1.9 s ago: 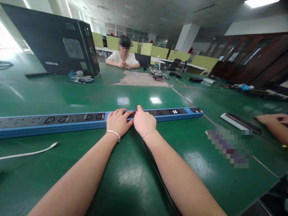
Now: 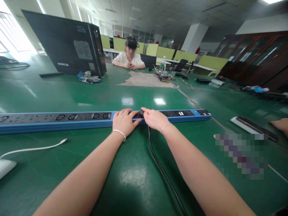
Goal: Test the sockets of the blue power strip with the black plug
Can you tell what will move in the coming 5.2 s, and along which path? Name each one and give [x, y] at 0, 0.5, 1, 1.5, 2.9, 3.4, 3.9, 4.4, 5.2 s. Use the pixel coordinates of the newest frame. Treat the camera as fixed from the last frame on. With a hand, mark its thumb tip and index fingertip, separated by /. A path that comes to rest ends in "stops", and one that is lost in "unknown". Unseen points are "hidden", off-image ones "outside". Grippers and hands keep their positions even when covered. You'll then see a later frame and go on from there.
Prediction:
black plug with cable: [142, 113] [142, 114] [146, 115] [146, 115] [114, 111] [114, 111] [114, 113] stops
left hand: [140, 120]/[137, 112] [140, 119]/[137, 113] [142, 120]/[144, 109] [143, 115]/[145, 111] [116, 113]/[115, 107] [117, 114]/[115, 108] [118, 116]/[116, 110] [118, 117]/[116, 111] [117, 112]/[113, 111]
right hand: [145, 112]/[141, 110] [148, 113]/[143, 109] [151, 114]/[147, 111] stops

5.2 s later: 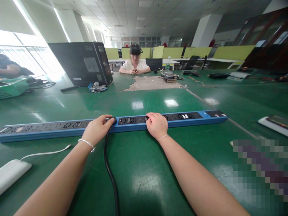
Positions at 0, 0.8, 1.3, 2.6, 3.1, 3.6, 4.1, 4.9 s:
black plug with cable: [112, 121] [113, 121] [98, 104] [83, 121] [85, 121] [87, 121] [86, 122] [80, 115]
left hand: [112, 118]/[111, 118] [115, 122]/[112, 118] [100, 106]/[94, 104] [84, 120]/[82, 119] [88, 120]/[83, 121] [88, 120]/[85, 121] [88, 120]/[84, 121] [82, 114]/[80, 113]

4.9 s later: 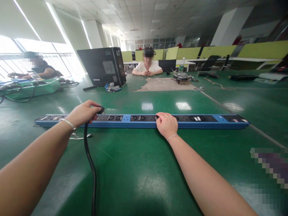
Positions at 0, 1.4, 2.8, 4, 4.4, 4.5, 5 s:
black plug with cable: [99, 110] [126, 115] [125, 117] stops
left hand: [102, 109]/[100, 108] [128, 115]/[124, 115] [122, 112]/[124, 114] [124, 122]/[127, 115] stops
right hand: [159, 118]/[156, 115] [159, 118]/[155, 115] [159, 119]/[155, 115] [125, 115]/[124, 114] [126, 115]/[127, 114] [125, 115]/[128, 117] [124, 117]/[120, 124]

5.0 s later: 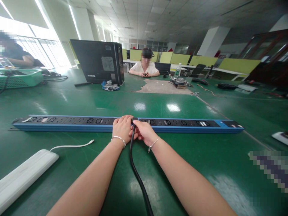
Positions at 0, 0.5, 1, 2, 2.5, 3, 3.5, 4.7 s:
black plug with cable: [135, 122] [136, 109] [164, 119] [160, 120] [161, 121] [160, 122] [160, 121] [191, 103]
left hand: [132, 126]/[134, 118] [135, 126]/[133, 119] [140, 128]/[134, 118] stops
right hand: [133, 121]/[130, 129] [134, 111]/[133, 121] [167, 118]/[166, 124] [161, 120]/[160, 124] [163, 122]/[161, 127] [161, 120]/[160, 127] [162, 120]/[161, 128] [198, 99]/[195, 110]

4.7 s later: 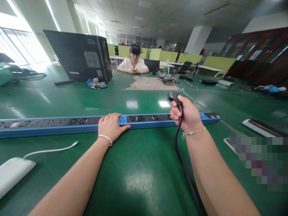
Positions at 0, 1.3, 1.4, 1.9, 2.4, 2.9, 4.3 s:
black plug with cable: [173, 97] [179, 116] [179, 116] [179, 116] [179, 117] [179, 116] [202, 115]
right hand: [179, 93]/[177, 104] [181, 114]/[181, 119] [181, 114]/[181, 119] [181, 114]/[181, 120] [181, 114]/[182, 120] [181, 114]/[181, 121] [205, 114]/[204, 119]

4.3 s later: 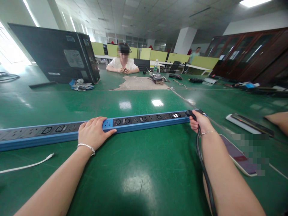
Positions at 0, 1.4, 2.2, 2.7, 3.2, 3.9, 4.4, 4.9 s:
black plug with cable: [189, 113] [188, 112] [187, 114] [187, 114] [194, 105] [206, 90] [199, 111] [192, 112]

